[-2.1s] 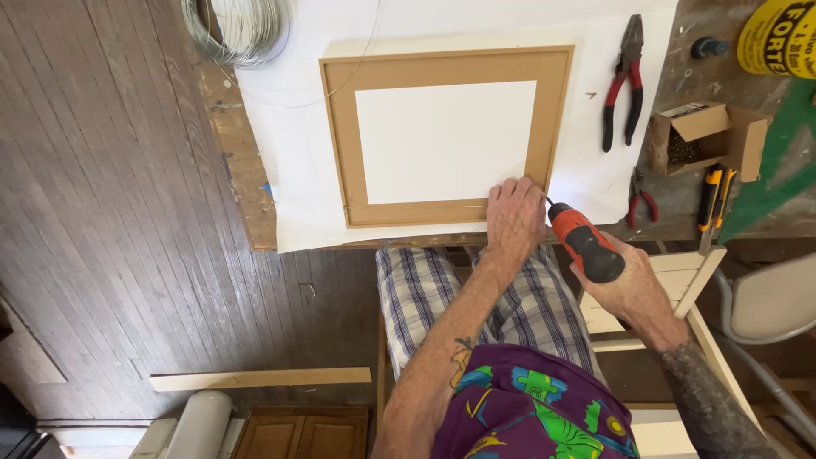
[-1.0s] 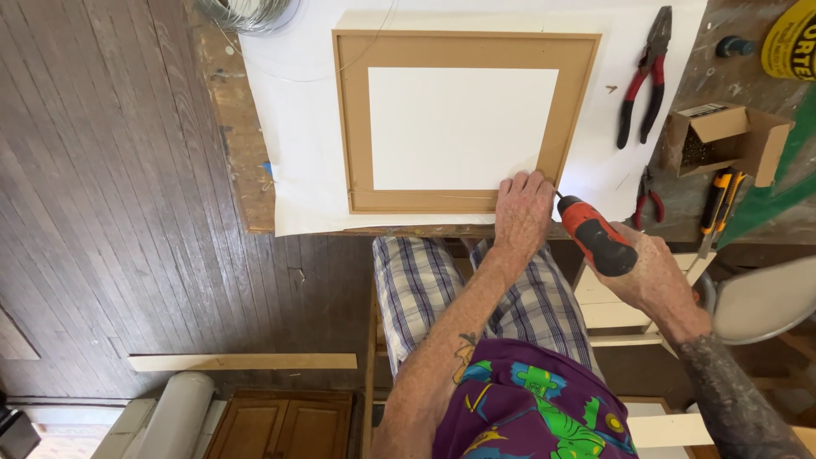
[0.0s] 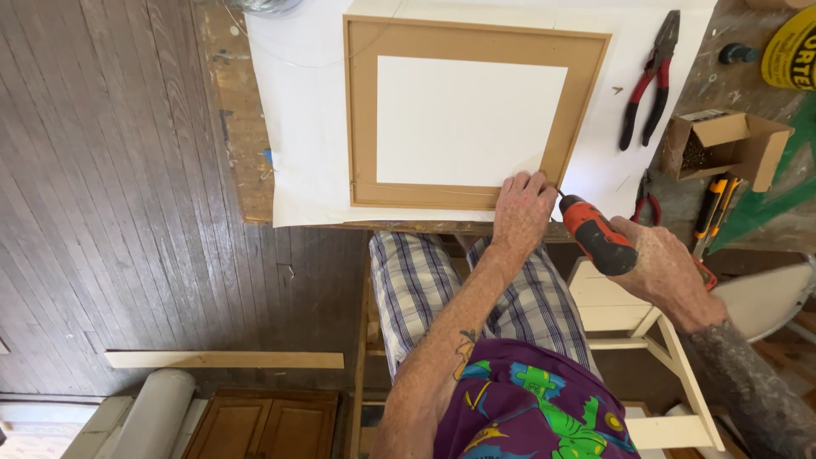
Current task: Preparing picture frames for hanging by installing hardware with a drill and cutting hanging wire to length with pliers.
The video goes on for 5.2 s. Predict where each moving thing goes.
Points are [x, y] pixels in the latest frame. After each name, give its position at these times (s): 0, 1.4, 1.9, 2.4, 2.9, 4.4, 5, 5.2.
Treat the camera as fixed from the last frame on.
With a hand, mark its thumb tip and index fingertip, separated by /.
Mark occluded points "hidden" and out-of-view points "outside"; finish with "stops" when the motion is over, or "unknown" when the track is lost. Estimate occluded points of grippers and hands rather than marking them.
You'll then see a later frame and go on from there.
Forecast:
orange and black cordless drill: [597, 236] [422, 220] [404, 221] [394, 217] [387, 221] [708, 289] [705, 293] [768, 333]
left hand: [539, 201]/[546, 197] [365, 184]/[352, 180] [364, 183]/[352, 185] [370, 182]/[354, 183] [364, 180]/[349, 183] [359, 182]/[355, 170] [446, 204]/[445, 195] [453, 208]/[455, 192]
right hand: [606, 258]/[612, 253] [405, 259]/[416, 228] [383, 255]/[394, 218] [370, 252]/[380, 216] [369, 256]/[372, 213] [658, 285]/[701, 258] [660, 292]/[703, 264] [718, 318]/[778, 299]

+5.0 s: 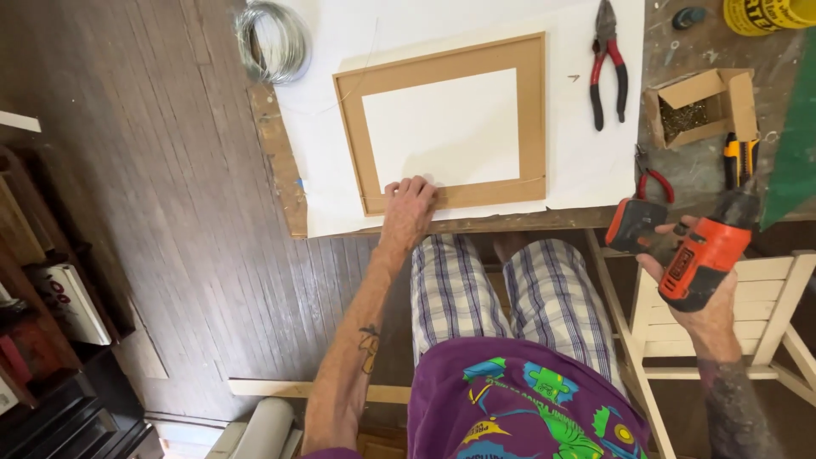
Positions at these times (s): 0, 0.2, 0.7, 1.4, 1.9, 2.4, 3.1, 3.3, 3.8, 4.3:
orange and black cordless drill: [699, 255] [782, 294] outside outside outside outside stops
small dark teal stamp: [689, 18] [689, 18] [689, 18] [695, 12] [608, 105] [524, 233] [483, 215] [476, 219] [453, 181] [453, 179]
small black stamp cap: hidden hidden hidden hidden hidden [508, 238] [416, 269] stops
left hand: [436, 202]/[434, 194] [444, 206]/[442, 191] [445, 205]/[439, 192] [701, 35]/outside [622, 113]/[624, 96] [529, 249]/[523, 221] [424, 279]/[409, 258] stops
right hand: [643, 258]/[679, 221] [716, 280]/[777, 248] outside [812, 88]/outside [798, 99]/outside [527, 238]/[531, 216] [477, 218]/[462, 204] [470, 225]/[456, 210] [447, 193]/[444, 182] [445, 191]/[444, 181]

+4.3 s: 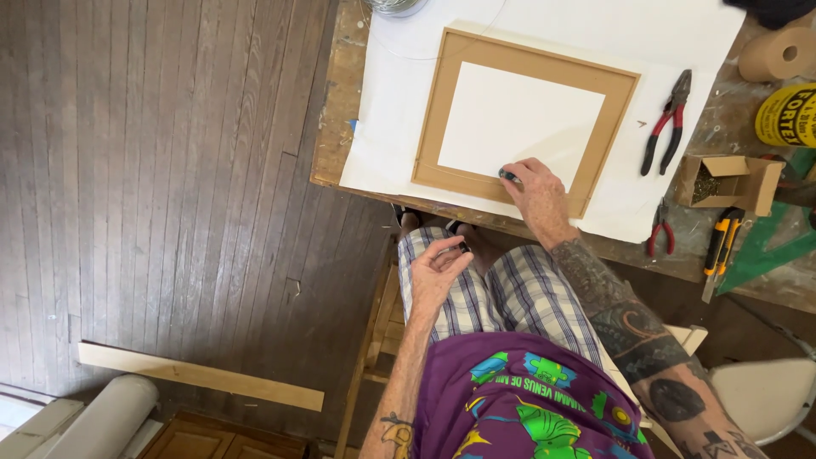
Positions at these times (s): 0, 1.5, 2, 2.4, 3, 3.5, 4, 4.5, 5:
small wooden frame with dark fish print: [522, 125] [522, 125] [522, 125] [522, 125] [522, 125] [522, 125] [517, 139] [544, 138] outside
small dark teal stamp: [509, 175] [598, 261] [624, 252] [655, 225] [627, 199] [632, 186] [625, 188] stops
small black stamp cap: [464, 246] [608, 263] [653, 253] [679, 217] hidden hidden hidden hidden hidden
left hand: [470, 257]/[458, 236] [616, 278]/[620, 255] [663, 269]/[667, 236] [678, 234]/[686, 199] [578, 215]/[541, 182] [416, 165]/[390, 150] [440, 143]/[415, 134] [454, 140]/[428, 138] outside
right hand: [502, 182]/[504, 173] [614, 274]/[609, 251] [638, 262]/[635, 240] [672, 238]/[697, 211] [633, 196]/[645, 179] [631, 191]/[650, 175] [587, 162]/[616, 157] [654, 162]/[656, 165] outside

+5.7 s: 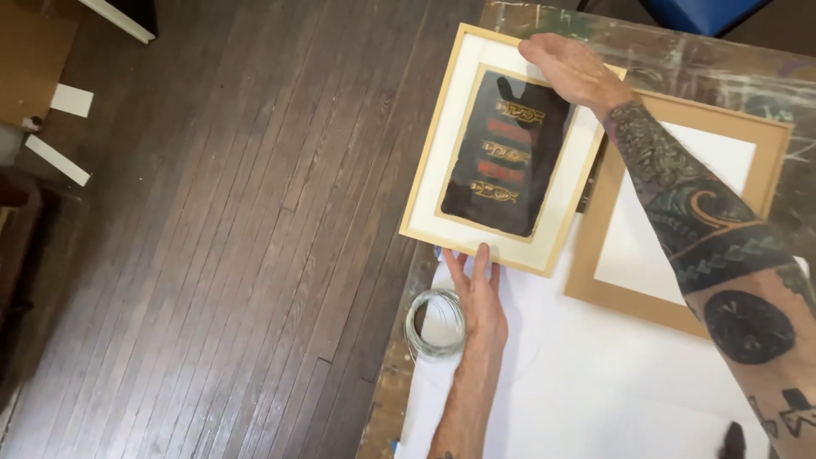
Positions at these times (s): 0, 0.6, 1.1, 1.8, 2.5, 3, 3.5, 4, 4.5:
small wooden frame with dark fish print: [505, 153] [510, 141] [487, 154] stops
larger wooden frame with brown sketch: [676, 217] [676, 217] [676, 217] [754, 200] outside outside hidden outside [596, 438]
left hand: [482, 249]/[443, 249] [494, 221]/[458, 228] [580, 227]/[559, 206] [679, 216]/[609, 190] outside outside unknown
right hand: [526, 44]/[531, 40] [516, 57]/[528, 44] [752, 191]/[768, 188] outside outside outside unknown

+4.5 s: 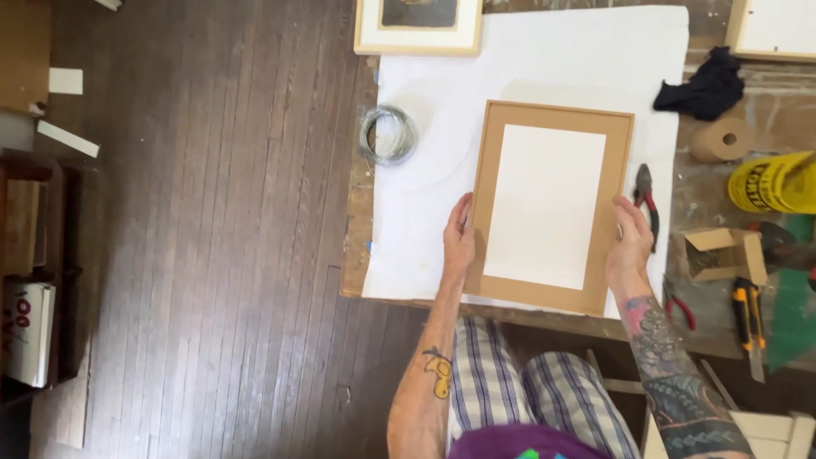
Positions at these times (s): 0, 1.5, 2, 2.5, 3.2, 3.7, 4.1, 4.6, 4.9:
coil of silver wire: [386, 134] [386, 134] [386, 134] [386, 134] [384, 137] [428, 230] [439, 243] [439, 243] [431, 235]

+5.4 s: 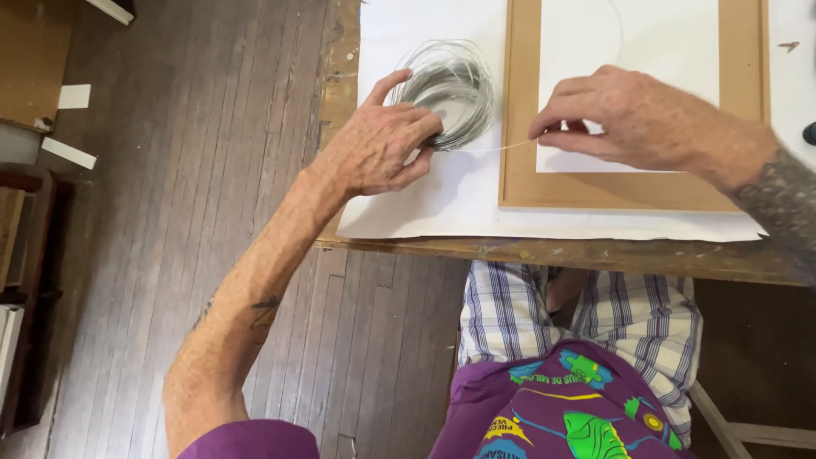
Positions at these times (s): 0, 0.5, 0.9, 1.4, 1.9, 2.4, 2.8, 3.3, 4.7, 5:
coil of silver wire: [441, 97] [456, 117] [465, 109] [466, 92] [433, 8] [480, 21] [439, 3] [406, 135] [426, 72] [426, 72]
left hand: [429, 149]/[429, 142] [426, 120]/[434, 124] [428, 71]/[443, 95] [430, 52]/[438, 84] outside [400, 48]/[427, 31] [360, 46]/[379, 29] [392, 162]/[384, 172] [503, 243]/[513, 220] [509, 254]/[513, 235]
right hand: [546, 148]/[536, 137] [560, 108]/[554, 85] [586, 40]/[570, 10] outside outside [572, 106]/[577, 109] [750, 46]/[756, 34] outside [733, 182]/[714, 169] [728, 173]/[707, 157]

